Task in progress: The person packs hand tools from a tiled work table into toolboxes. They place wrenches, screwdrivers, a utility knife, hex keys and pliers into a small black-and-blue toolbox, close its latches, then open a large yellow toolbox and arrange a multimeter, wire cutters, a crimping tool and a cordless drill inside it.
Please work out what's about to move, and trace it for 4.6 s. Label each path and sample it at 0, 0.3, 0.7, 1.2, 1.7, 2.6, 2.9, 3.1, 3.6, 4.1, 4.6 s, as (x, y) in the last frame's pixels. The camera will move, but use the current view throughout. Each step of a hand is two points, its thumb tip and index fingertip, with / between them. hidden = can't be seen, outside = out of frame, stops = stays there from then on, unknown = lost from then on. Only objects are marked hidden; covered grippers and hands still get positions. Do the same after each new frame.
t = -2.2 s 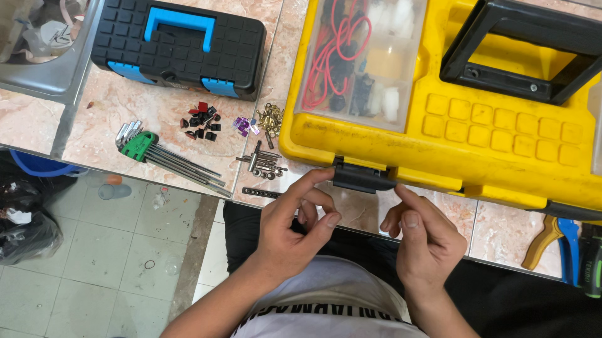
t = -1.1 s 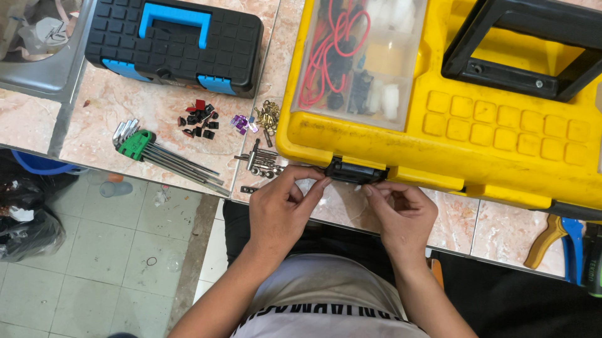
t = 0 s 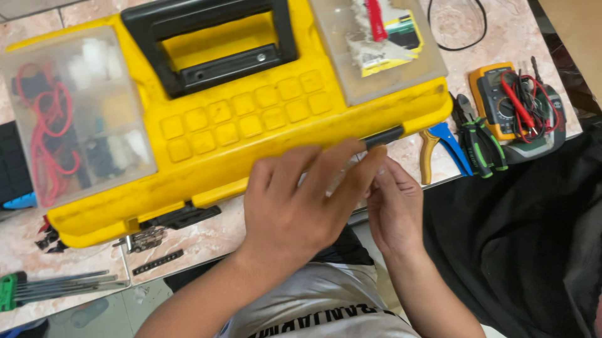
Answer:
large yellow-lidded toolbox: (235, 108) (241, 97) (239, 96) (237, 94) (234, 91) (231, 92) (229, 93) (227, 93) (228, 100) (224, 96) (210, 98)
left hand: (353, 178)/(372, 145) (360, 135)/(368, 83) (356, 137)/(356, 84) (354, 138)/(353, 81) (343, 136)/(354, 80) (334, 128)/(345, 77) (333, 129)/(342, 80) (333, 129)/(342, 80) (333, 132)/(341, 78) (316, 159)/(330, 113) (74, 256)/outside
right hand: (381, 168)/(371, 152) (374, 158)/(361, 150) (369, 154)/(360, 149) (375, 163)/(365, 162) (387, 165)/(373, 174) (386, 145)/(396, 128) (380, 168)/(402, 152) (385, 179)/(396, 168) (366, 170)/(369, 165) (363, 165)/(360, 157) (428, 140)/(452, 101)

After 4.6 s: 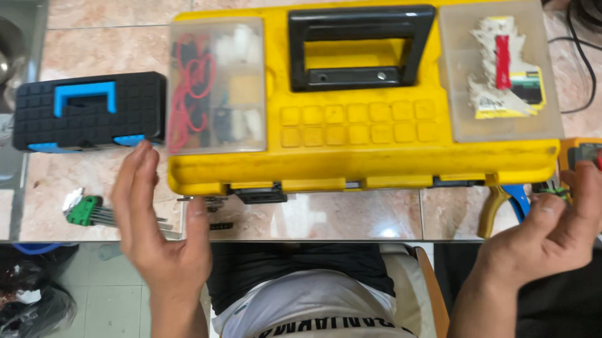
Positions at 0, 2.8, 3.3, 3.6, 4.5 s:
large yellow-lidded toolbox: (359, 99) (349, 105) (341, 105) (339, 110) (340, 139)
left hand: (199, 196)/(154, 156) outside unknown
right hand: (544, 198)/(581, 168) (390, 202)/(414, 183) (388, 201)/(413, 182) (385, 205)/(407, 180) (379, 220)/(403, 194)

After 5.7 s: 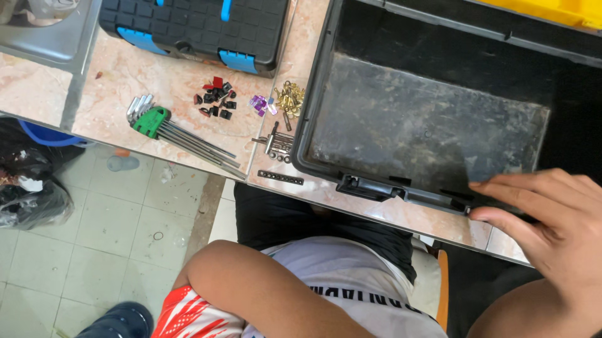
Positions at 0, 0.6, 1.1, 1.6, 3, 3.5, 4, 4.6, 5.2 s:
small black-and-blue toolbox: (196, 23) (196, 23) (196, 23) (196, 23) (142, 2) outside (454, 76) (399, 86) (390, 92)
left hand: outside (396, 295)/(405, 279) (278, 222)/(276, 215) (136, 116)/(130, 103) unknown
right hand: (467, 216)/(480, 186) (459, 212)/(476, 186) (469, 179)/(477, 151) (256, 69)/(255, 53) outside outside (501, 67)/(514, 43) (431, 82)/(436, 65) (412, 91)/(416, 76)

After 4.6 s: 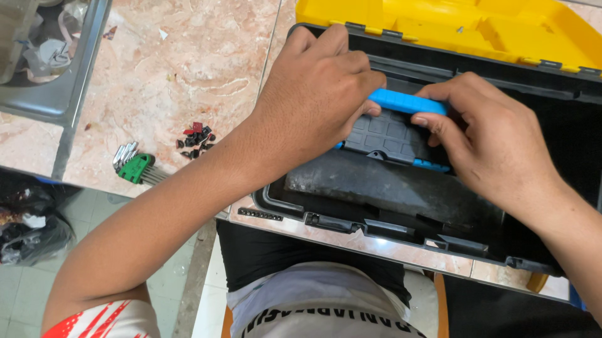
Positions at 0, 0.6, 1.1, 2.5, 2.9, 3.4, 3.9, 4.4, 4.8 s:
small black-and-blue toolbox: (388, 127) (380, 130) (378, 136) (370, 131) (368, 127) (385, 139) stops
left hand: (378, 110)/(377, 88) (366, 118)/(365, 97) (361, 113)/(362, 94) (303, 175)/(313, 107) (285, 150)/(305, 119) (328, 149)/(322, 125) (310, 233)/(310, 216) (224, 235)/(219, 224) (116, 198)/(96, 183)
right hand: (418, 124)/(422, 107) (401, 131)/(405, 116) (406, 129)/(409, 107) (392, 199)/(376, 123) (398, 189)/(374, 128) (404, 176)/(389, 120) (422, 274)/(427, 253) (377, 312)/(371, 288) (210, 261)/(206, 244)

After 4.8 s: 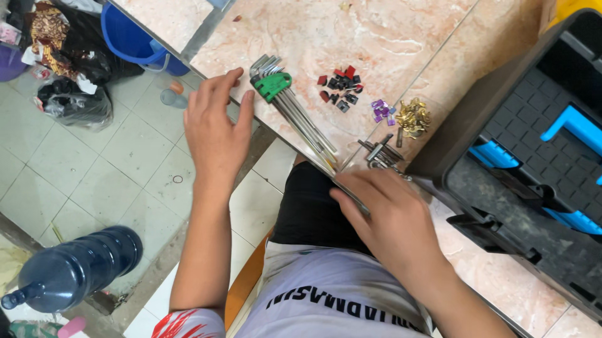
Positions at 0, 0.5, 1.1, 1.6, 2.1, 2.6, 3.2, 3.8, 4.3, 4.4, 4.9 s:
hex key set in green holder: (293, 113) (285, 111) (285, 118) (307, 153) (511, 228) (477, 221) (463, 222) (453, 216) (441, 213) (443, 213) (472, 205)
left hand: (252, 97)/(241, 74) (254, 79)/(242, 66) (245, 81)/(240, 76) (242, 100)/(253, 80) (454, 177)/(482, 142) (459, 185)/(471, 145) (419, 178)/(450, 158) (399, 191)/(423, 166) (432, 185)/(447, 166) (446, 183)/(466, 160) (460, 174)/(497, 166)
right hand: (337, 197)/(341, 179) (310, 162)/(326, 140) (312, 158)/(324, 143) (351, 204)/(366, 181) (560, 308)/(584, 272) (553, 268)/(532, 264) (533, 263)/(511, 252) (516, 255)/(501, 249) (506, 260)/(498, 259) (515, 268)/(491, 245) outside/(591, 277)

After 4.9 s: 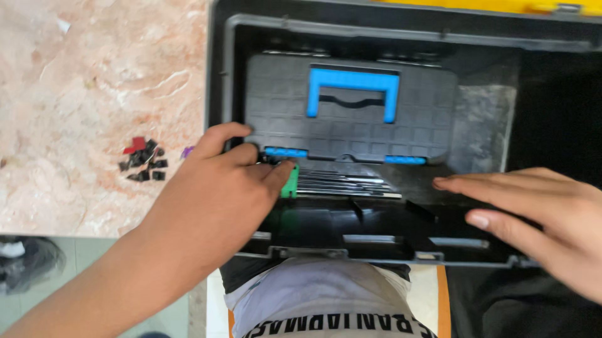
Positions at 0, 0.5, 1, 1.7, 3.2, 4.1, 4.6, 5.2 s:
hex key set in green holder: (325, 182) (347, 170) stops
blue-and-yellow wire stripper: (573, 252) (573, 252) (573, 252) (573, 252) outside (503, 130) (457, 136) (447, 139)
left hand: (249, 194)/(282, 160) (353, 267)/(385, 250) (458, 271)/(481, 262) (464, 257)/(481, 252) outside (470, 184)/(482, 154) (423, 180)/(422, 174) (393, 179)/(389, 179)
right hand: (479, 219)/(455, 183) (517, 285)/(517, 274) (493, 254)/(496, 245) (550, 261)/outside (560, 295)/(581, 275) (491, 170)/(489, 174) (455, 168)/(461, 173) (442, 176)/(461, 171)

